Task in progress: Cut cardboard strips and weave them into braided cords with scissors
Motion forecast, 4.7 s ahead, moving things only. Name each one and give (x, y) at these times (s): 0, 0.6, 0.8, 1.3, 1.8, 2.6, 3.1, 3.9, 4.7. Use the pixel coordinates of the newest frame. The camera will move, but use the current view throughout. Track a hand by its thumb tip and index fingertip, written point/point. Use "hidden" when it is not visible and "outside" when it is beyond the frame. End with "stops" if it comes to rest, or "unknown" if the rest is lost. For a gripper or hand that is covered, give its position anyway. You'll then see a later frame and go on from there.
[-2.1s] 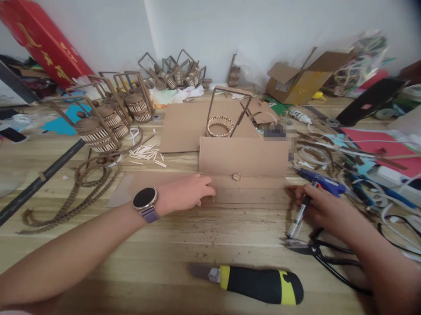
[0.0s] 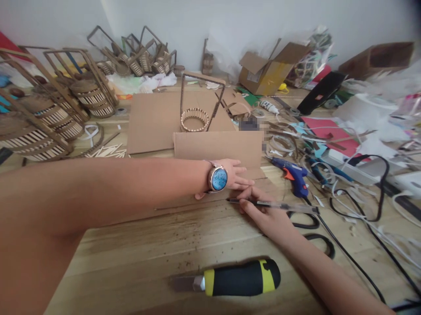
pen with clear barrel and black grip: (273, 205) (304, 198) (329, 198) (307, 197) (342, 205) (301, 207) (246, 206) (280, 203) (334, 198)
right hand: (239, 200)/(243, 206) (270, 192)/(273, 199) (292, 189)/(295, 195) (273, 192)/(273, 198) (298, 193)/(298, 199) (263, 199)/(264, 204) (218, 203)/(220, 208) (247, 197)/(250, 204) (292, 189)/(295, 193)

